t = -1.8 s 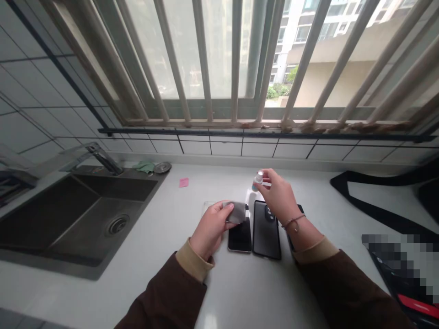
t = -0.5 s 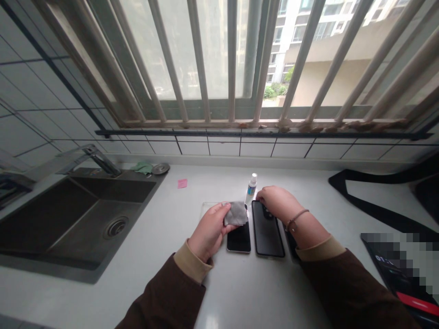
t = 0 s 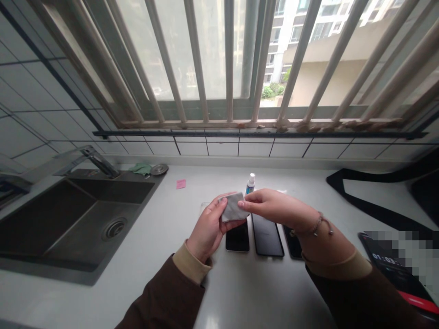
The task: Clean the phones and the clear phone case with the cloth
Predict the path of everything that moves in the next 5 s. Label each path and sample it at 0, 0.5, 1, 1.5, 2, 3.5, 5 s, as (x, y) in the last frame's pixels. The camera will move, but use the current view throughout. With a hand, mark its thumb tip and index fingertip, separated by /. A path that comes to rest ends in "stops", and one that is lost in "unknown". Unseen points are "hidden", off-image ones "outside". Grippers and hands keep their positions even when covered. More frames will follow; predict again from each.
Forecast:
gray cleaning cloth: (234, 207) (240, 193) (241, 195) (239, 197) (251, 192) (249, 178) (235, 223)
clear phone case: (204, 210) (204, 210) (213, 213) (239, 233) (243, 233) (231, 214) (224, 209)
left hand: (229, 198)/(236, 195) (204, 204)/(198, 203) (205, 201)/(206, 201) (229, 204)/(231, 209) (243, 223)/(235, 227) (222, 195)/(241, 206) (209, 193)/(225, 188)
right hand: (238, 205)/(245, 217) (244, 189)/(248, 200) (244, 190)/(246, 200) (240, 189)/(238, 194) (253, 188)/(257, 197) (250, 179)/(246, 186) (235, 225)/(233, 233)

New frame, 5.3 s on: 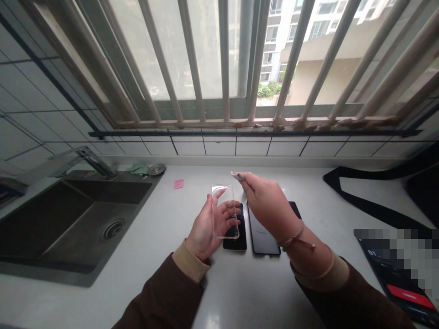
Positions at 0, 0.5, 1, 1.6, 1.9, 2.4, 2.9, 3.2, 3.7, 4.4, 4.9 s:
gray cleaning cloth: (238, 177) (214, 224) (222, 226) (243, 175) (221, 192) (215, 220) (221, 221) (230, 191) (231, 190) (232, 188) (221, 207)
clear phone case: (225, 212) (214, 206) (218, 204) (223, 213) (224, 213) (209, 205) (211, 201) (220, 211) (224, 231) (228, 219) (207, 209)
left hand: (212, 193)/(229, 190) (200, 192)/(213, 188) (207, 191)/(219, 187) (213, 193)/(225, 190) (215, 193)/(228, 189) (201, 192)/(210, 185) (202, 193)/(207, 184) (211, 191)/(220, 187) (227, 199)/(244, 206) (222, 200)/(232, 200) (198, 194)/(201, 189)
right hand: (242, 183)/(234, 180) (218, 225)/(215, 233) (218, 221)/(221, 229) (242, 182)/(235, 176) (229, 204)/(218, 195) (225, 227)/(216, 224) (219, 213)/(219, 224) (234, 186)/(226, 189) (238, 189)/(239, 199) (237, 189)/(239, 200) (225, 204)/(232, 216)

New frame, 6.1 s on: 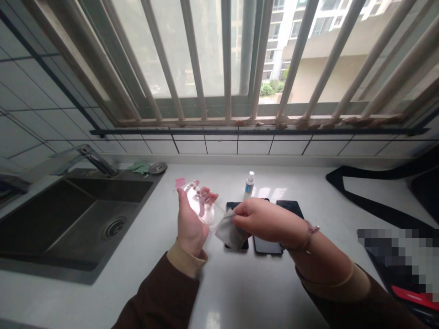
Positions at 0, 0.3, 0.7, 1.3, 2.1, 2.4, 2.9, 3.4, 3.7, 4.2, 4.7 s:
gray cleaning cloth: (230, 229) (245, 184) (222, 195) (226, 188) (233, 222) (238, 176) (207, 214) (222, 239) (236, 191) (237, 189) (238, 187)
clear phone case: (202, 206) (230, 226) (231, 229) (231, 222) (205, 214) (220, 221) (214, 217) (214, 216) (220, 223) (206, 212) (215, 216)
left hand: (182, 188)/(200, 183) (220, 193)/(248, 206) (221, 195)/(245, 206) (228, 197)/(223, 205) (187, 189)/(196, 192) (200, 190)/(219, 191) (198, 192)/(218, 190) (195, 188)/(216, 188) (203, 187)/(225, 189) (179, 194)/(201, 189) (194, 189)/(214, 187)
right hand: (236, 220)/(243, 231) (253, 190)/(251, 199) (229, 206)/(224, 205) (235, 194)/(224, 186) (235, 213)/(243, 224) (245, 188)/(238, 183) (216, 223)/(202, 215) (235, 243)/(231, 259) (241, 193)/(236, 203) unknown

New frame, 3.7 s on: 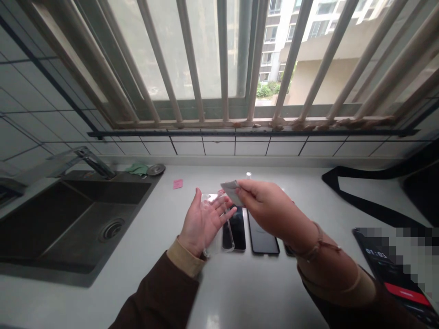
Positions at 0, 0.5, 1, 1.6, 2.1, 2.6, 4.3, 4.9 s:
gray cleaning cloth: (232, 192) (233, 190) (234, 188) (209, 221) (233, 195) (204, 206) (205, 232) (214, 200)
clear phone case: (217, 224) (203, 213) (211, 217) (198, 212) (194, 210) (197, 217) (205, 213) (212, 217)
left hand: (200, 188)/(222, 190) (177, 195)/(198, 190) (191, 190)/(211, 188) (173, 197)/(195, 188) (156, 199)/(183, 185) (163, 194)/(189, 184) (182, 192)/(205, 189) (190, 190)/(213, 190)

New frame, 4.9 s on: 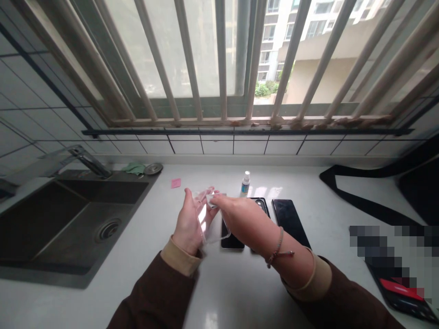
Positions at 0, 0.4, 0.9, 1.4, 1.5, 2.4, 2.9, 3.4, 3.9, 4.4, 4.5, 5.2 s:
gray cleaning cloth: (213, 199) (219, 213) (212, 221) (224, 192) (220, 197) (217, 215) (233, 263) (221, 276) (225, 262) (226, 261) (226, 262) (226, 253)
clear phone case: (211, 217) (188, 210) (179, 209) hidden (221, 241) (200, 214) (204, 224) (205, 228) (213, 224) stops
black phone with silver rim: (231, 234) (231, 234) (231, 234) (231, 234) (231, 234) (231, 234) (231, 234) (231, 234) (231, 234) (238, 227) (239, 228) (265, 240)
left hand: (189, 189)/(212, 189) (151, 197)/(177, 185) (146, 199)/(163, 185) (215, 193)/(224, 198) (219, 197)/(227, 203) (196, 187)/(194, 196) (214, 199)/(210, 201) (213, 202)/(210, 201) (208, 194)/(215, 190) (232, 201)/(229, 202) (233, 201)/(228, 201) (236, 208)/(243, 205)
right hand: (224, 210)/(212, 206) (219, 213)/(213, 222) (214, 223)/(206, 229) (232, 196)/(227, 203) (226, 200)/(219, 207) (227, 216)/(211, 217) (246, 256)/(242, 268) (227, 282)/(226, 282) (235, 266)/(231, 269) (235, 263)/(233, 268) (235, 263)/(234, 268) (234, 255)/(229, 259)

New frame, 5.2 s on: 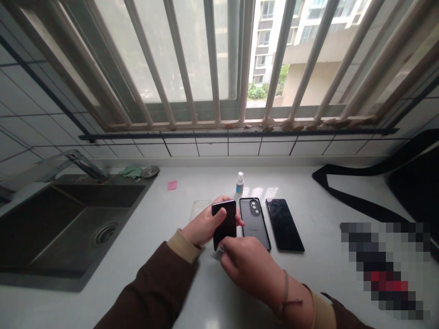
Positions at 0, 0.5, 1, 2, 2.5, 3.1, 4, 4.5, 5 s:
gray cleaning cloth: (219, 252) (252, 209) (224, 220) (249, 215) (252, 210) (244, 210) (248, 202) (222, 225) (207, 256)
black phone with silver rim: (224, 225) (230, 238) (221, 241) (215, 235) (216, 238) (212, 235) (215, 235) (217, 241) (201, 228)
left hand: (226, 207)/(235, 205) (216, 200)/(241, 216) (216, 204)/(241, 214) (217, 198)/(238, 212) (223, 204)/(243, 213) (216, 200)/(240, 211) (214, 198)/(239, 215) (214, 203)/(240, 213) (196, 194)/(220, 202)
right hand: (227, 254)/(222, 258) (252, 204)/(245, 204) (233, 237)/(216, 221) (250, 208)/(244, 207) (255, 207)/(250, 208) (252, 200)/(242, 204) (251, 212)/(246, 199) (232, 238)/(215, 227) (218, 264)/(199, 262)

